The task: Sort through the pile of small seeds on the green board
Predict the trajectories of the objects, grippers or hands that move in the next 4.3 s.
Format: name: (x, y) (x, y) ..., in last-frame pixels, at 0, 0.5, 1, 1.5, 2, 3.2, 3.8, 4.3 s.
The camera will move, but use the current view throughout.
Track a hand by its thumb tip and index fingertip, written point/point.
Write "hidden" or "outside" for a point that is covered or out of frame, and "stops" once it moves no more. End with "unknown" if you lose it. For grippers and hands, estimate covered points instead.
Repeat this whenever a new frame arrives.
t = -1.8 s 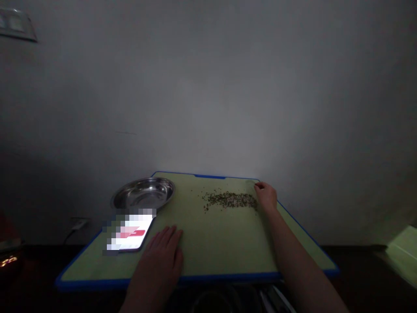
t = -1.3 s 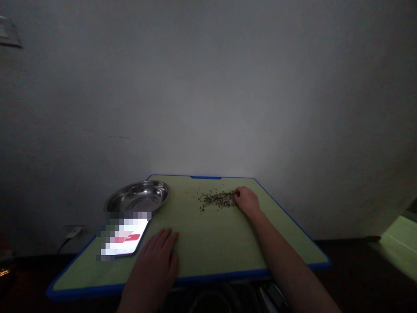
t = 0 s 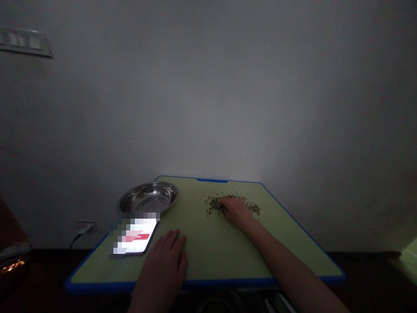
clear plastic protractor: (218, 206) (235, 214) (255, 224) (259, 226) (248, 231) (226, 264) (242, 230) (234, 220)
left hand: (181, 253)/(186, 237) (181, 253)/(187, 238) (185, 241)/(187, 237) (187, 237)/(188, 229) (188, 238)/(188, 230) stops

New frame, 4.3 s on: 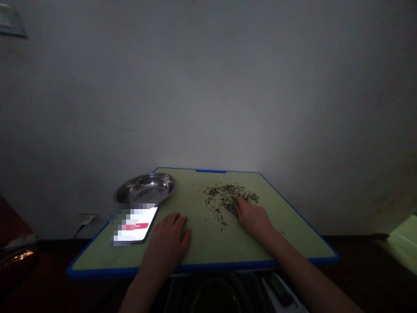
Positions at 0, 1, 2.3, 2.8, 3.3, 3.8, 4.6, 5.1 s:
clear plastic protractor: (231, 209) (232, 226) (228, 222) (229, 224) (225, 224) (220, 226) (218, 234) (213, 246)
right hand: (239, 207)/(239, 204) (239, 222)/(238, 222) (236, 218)/(236, 218) (235, 219)/(234, 218) (233, 219)/(232, 219) (227, 221)/(225, 218) (225, 227)/(224, 224) (219, 236)/(215, 232)

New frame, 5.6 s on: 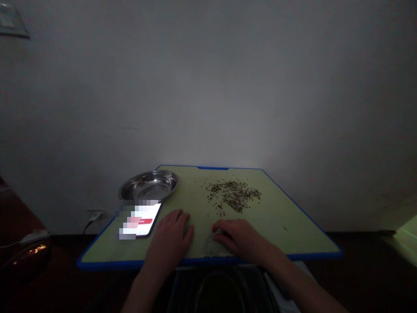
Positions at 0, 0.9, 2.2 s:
clear plastic protractor: (214, 246) (229, 236) (253, 217)
right hand: (217, 237)/(213, 234) (233, 228)/(232, 229) (255, 203)/(260, 216)

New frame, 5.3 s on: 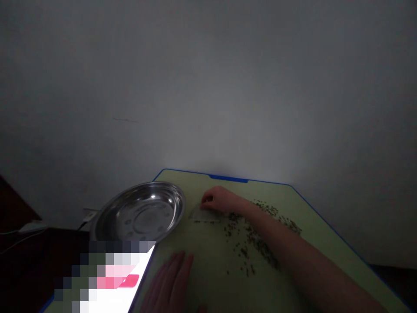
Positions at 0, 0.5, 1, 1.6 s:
clear plastic protractor: (203, 214) (208, 261) (221, 260) (238, 261)
right hand: (201, 208)/(201, 207) (206, 251)/(204, 248) (225, 252)/(225, 252) (245, 253)/(248, 258)

